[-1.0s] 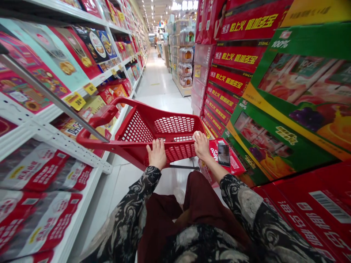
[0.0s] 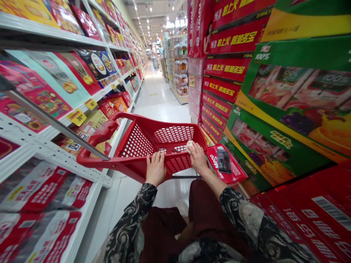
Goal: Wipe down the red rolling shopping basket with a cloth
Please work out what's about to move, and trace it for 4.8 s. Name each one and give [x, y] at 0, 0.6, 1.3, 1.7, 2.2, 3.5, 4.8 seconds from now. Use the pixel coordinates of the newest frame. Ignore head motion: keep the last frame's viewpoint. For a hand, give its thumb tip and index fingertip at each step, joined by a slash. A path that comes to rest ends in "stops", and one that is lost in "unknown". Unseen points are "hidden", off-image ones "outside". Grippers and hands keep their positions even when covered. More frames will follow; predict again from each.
small white cloth: [190, 145] [194, 145] [190, 141] [197, 141] [186, 142] [186, 144] [178, 154]
left hand: [164, 165]/[164, 151] [164, 165]/[168, 153] [163, 162]/[165, 149] [162, 163]/[165, 150] [163, 164]/[166, 150] [168, 164]/[169, 151] [174, 157]/[178, 149]
right hand: [193, 154]/[189, 146] [195, 153]/[191, 145] [190, 150]/[186, 141] [197, 150]/[194, 141] [190, 151]/[186, 143] [187, 154]/[182, 145] [186, 160]/[182, 148]

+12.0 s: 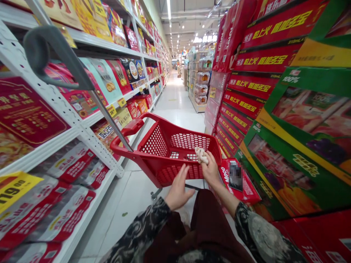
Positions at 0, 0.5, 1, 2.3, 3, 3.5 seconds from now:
small white cloth: [201, 155] [206, 163] [207, 157] [193, 153] [201, 152] [200, 153]
right hand: [204, 162]/[202, 153] [209, 166]/[204, 159] [211, 160]/[205, 153] [196, 157]/[191, 151] [203, 157]/[199, 150] [202, 158]/[198, 151]

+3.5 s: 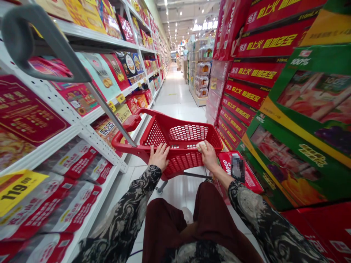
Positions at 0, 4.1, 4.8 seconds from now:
small white cloth: [201, 146] [155, 146] [157, 147]
left hand: [167, 159]/[170, 147] [151, 146]/[154, 143] [152, 148]/[156, 143]

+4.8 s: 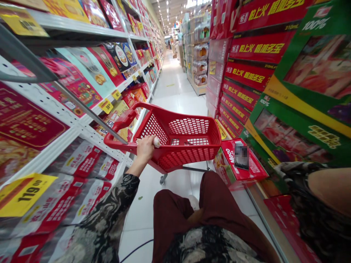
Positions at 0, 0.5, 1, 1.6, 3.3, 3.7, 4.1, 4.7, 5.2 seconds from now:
small white cloth: [156, 142] [196, 147] [182, 144] [195, 142] [203, 139] [209, 138] [206, 139] [192, 139] [186, 141]
left hand: [151, 143]/[155, 137] [193, 148]/[196, 141] [176, 146]/[179, 137] [166, 144]/[164, 144] [199, 194]/[218, 186] [164, 149]/[162, 141] [165, 146]/[161, 146] [167, 146]/[163, 147] [169, 146]/[166, 147]

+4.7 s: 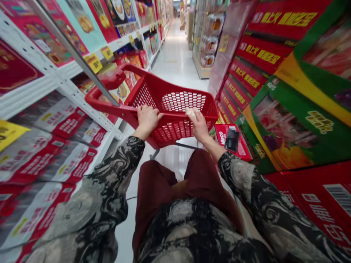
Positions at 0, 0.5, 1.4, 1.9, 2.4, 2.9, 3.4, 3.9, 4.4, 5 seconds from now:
small white cloth: [190, 113] [184, 114] [205, 118] [198, 115] [185, 116] [181, 118] [183, 118] [151, 108] [148, 108] [161, 112]
left hand: [163, 115]/[158, 116] [166, 115]/[161, 116] [165, 115]/[161, 117] [168, 115]/[167, 116] [179, 120]/[182, 110] [177, 120]/[182, 116] [179, 119]/[184, 116] [147, 112]/[153, 108] [145, 112]/[151, 108] [154, 116]/[161, 113]
right hand: [196, 124]/[190, 115] [188, 123]/[182, 115] [209, 120]/[204, 119] [200, 117]/[196, 114] [189, 126]/[187, 111] [196, 129]/[193, 116] stops

